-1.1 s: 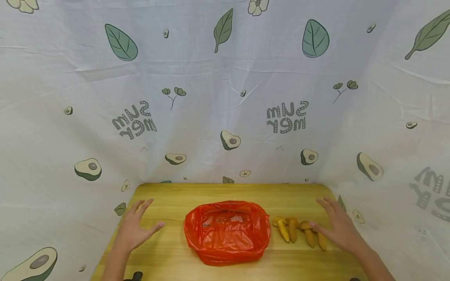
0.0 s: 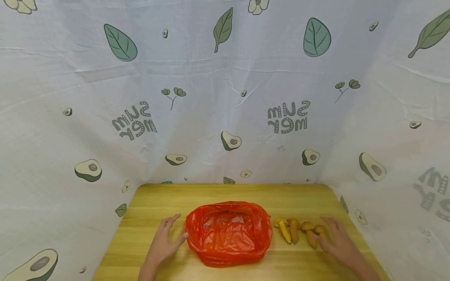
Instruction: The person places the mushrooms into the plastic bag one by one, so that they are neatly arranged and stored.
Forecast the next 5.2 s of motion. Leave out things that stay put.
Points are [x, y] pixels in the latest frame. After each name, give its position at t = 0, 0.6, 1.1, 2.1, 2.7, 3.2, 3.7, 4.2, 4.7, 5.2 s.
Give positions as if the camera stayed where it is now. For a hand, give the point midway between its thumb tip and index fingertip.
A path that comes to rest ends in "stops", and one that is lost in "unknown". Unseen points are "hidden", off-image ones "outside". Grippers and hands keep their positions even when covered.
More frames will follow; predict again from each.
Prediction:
yellow mushroom: [322, 233] [322, 233] [322, 233] [322, 235] [326, 233] [323, 229] [316, 225] [305, 220] [294, 216] [283, 213]
left hand: [191, 225] [200, 229] [204, 233] stops
right hand: [328, 229] [332, 235] [334, 239] [333, 242] [337, 241] [333, 236] [325, 233] [315, 228] [304, 224] [292, 220]

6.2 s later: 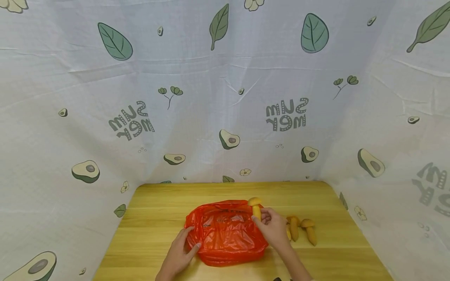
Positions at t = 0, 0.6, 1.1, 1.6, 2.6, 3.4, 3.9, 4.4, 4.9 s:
yellow mushroom: [256, 208] [241, 213] [231, 218] [224, 221] [211, 227] [207, 230] stops
right hand: [264, 216] [249, 222] [238, 226] [231, 230] [219, 236] [214, 239] [218, 238] [226, 233] [236, 225]

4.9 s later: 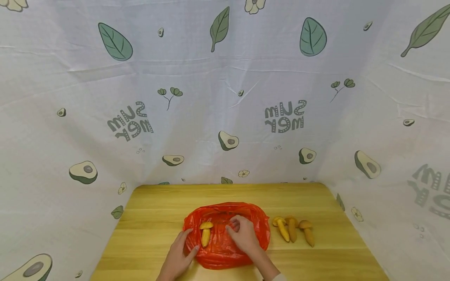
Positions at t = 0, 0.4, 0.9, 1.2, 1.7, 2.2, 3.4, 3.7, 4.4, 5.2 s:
right hand: [235, 226] [246, 221] [257, 219] [261, 218] [274, 216] [284, 216] [302, 220] [306, 224] [314, 229] [318, 235]

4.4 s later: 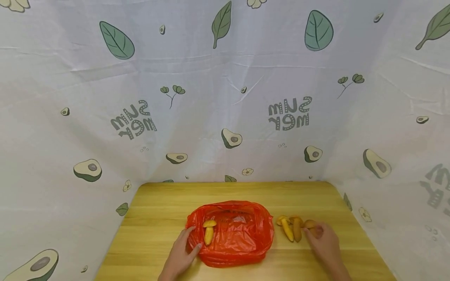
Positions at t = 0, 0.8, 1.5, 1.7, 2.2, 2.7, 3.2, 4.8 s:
yellow mushroom: [311, 229] [312, 231] [313, 231] [313, 230] [309, 224] [302, 218] [293, 215] [248, 211]
right hand: [320, 230] [323, 235] [322, 236] [323, 236] [319, 230] [311, 225] [302, 220] [256, 218]

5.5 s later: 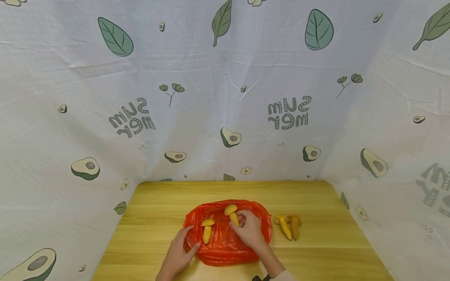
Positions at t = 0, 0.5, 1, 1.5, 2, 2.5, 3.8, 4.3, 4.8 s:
yellow mushroom: [233, 215] [227, 218] [224, 220] [221, 222] [223, 224] [221, 227] stops
right hand: [241, 222] [234, 225] [231, 227] [229, 229] [229, 231] [229, 234] [237, 226] [246, 223] [255, 219]

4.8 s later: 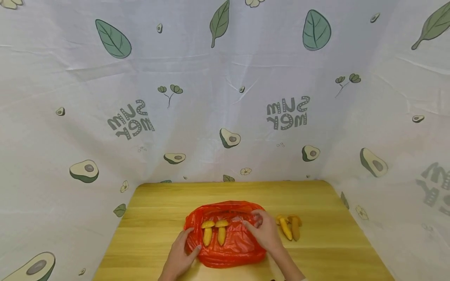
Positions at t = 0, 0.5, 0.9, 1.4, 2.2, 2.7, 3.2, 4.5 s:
right hand: [255, 220] [266, 219] [274, 217] [284, 216] [295, 221] [300, 226] [304, 229] [306, 229]

